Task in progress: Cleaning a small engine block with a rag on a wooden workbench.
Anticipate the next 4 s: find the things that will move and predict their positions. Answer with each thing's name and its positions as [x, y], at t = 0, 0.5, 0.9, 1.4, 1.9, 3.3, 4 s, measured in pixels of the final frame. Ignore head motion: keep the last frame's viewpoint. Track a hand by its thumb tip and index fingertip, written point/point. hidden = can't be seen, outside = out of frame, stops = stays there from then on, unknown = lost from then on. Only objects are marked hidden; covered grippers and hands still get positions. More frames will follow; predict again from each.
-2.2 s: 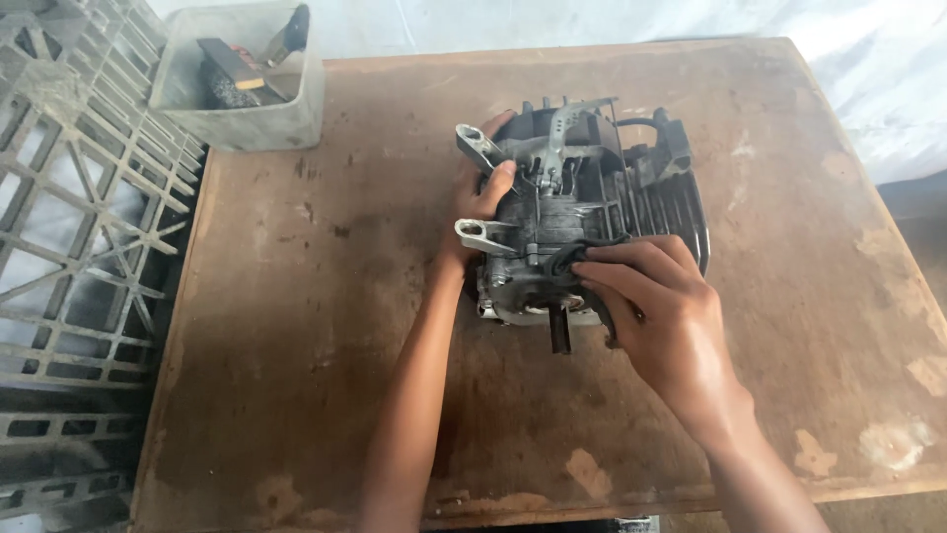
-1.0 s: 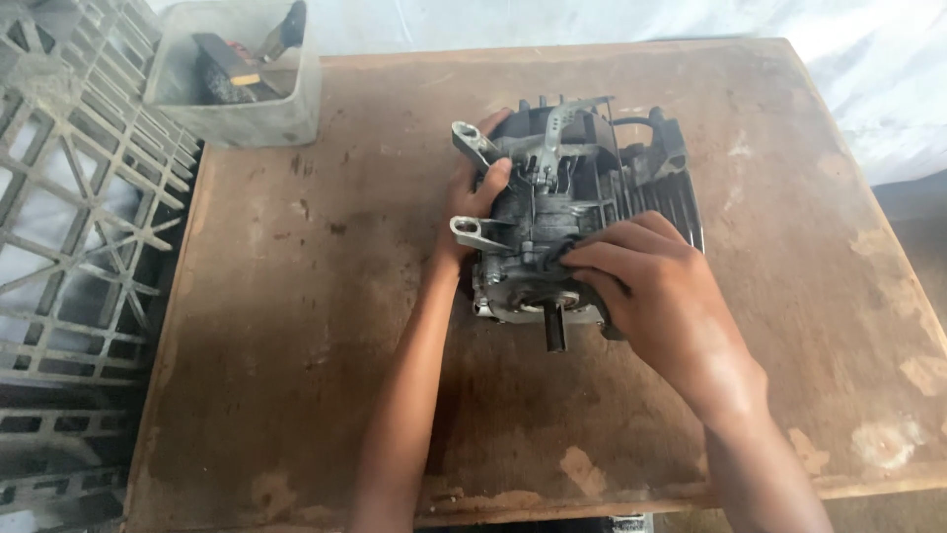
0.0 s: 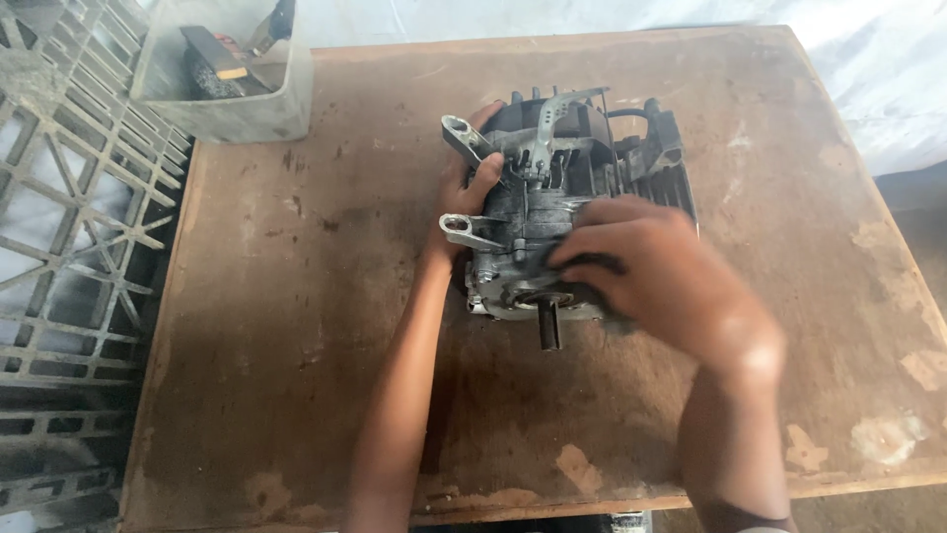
dark gray rag: [574, 271] [597, 266] [592, 269] [551, 269] [544, 270] [600, 267] [597, 272]
right hand: [568, 266]/[546, 256] [596, 264]/[577, 247] [594, 272]/[575, 254] [546, 269]/[532, 258] [547, 273]/[533, 260] [600, 266]/[579, 241] [591, 273]/[576, 258]

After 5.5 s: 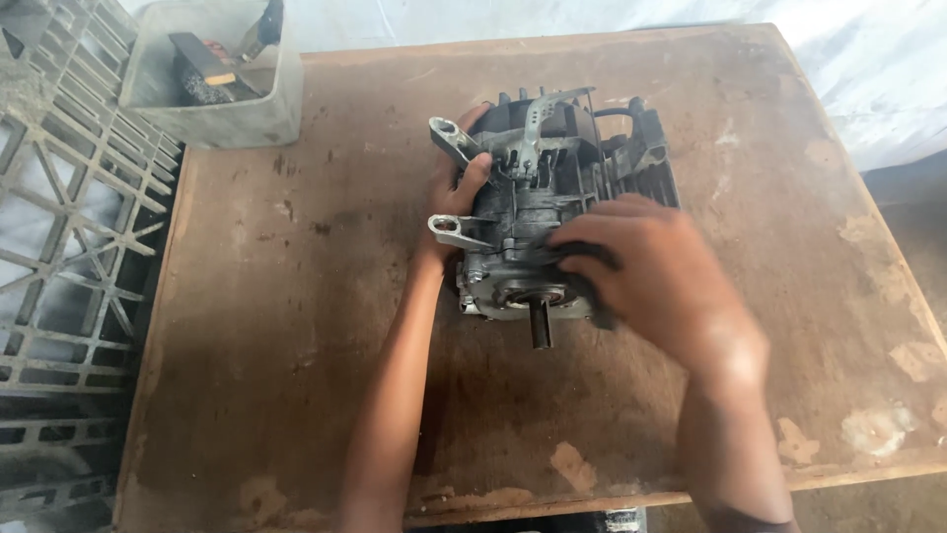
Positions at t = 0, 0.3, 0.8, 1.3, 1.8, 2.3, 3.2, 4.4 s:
dark gray rag: [574, 264] [540, 265] [576, 259] [534, 219] [541, 235] [535, 210] [536, 241] [535, 219]
right hand: [564, 258]/[544, 235] [537, 266]/[522, 248] [569, 262]/[558, 240] [549, 216]/[534, 204] [563, 249]/[541, 228] [556, 229]/[537, 212] [562, 249]/[537, 232] [564, 228]/[539, 203]

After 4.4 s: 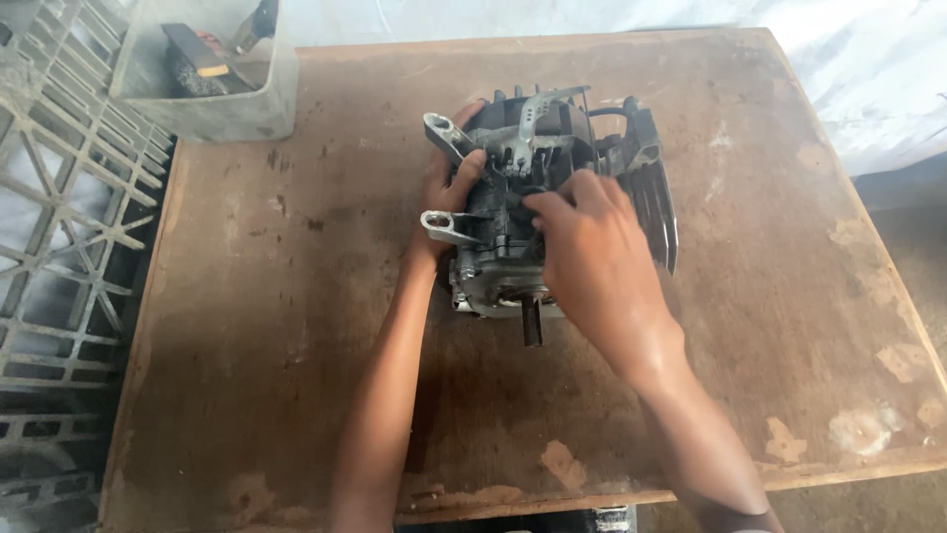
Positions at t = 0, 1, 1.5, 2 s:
right hand: [556, 223]/[532, 198] [539, 217]/[517, 206] [535, 234]/[529, 222] [549, 249]/[536, 230]

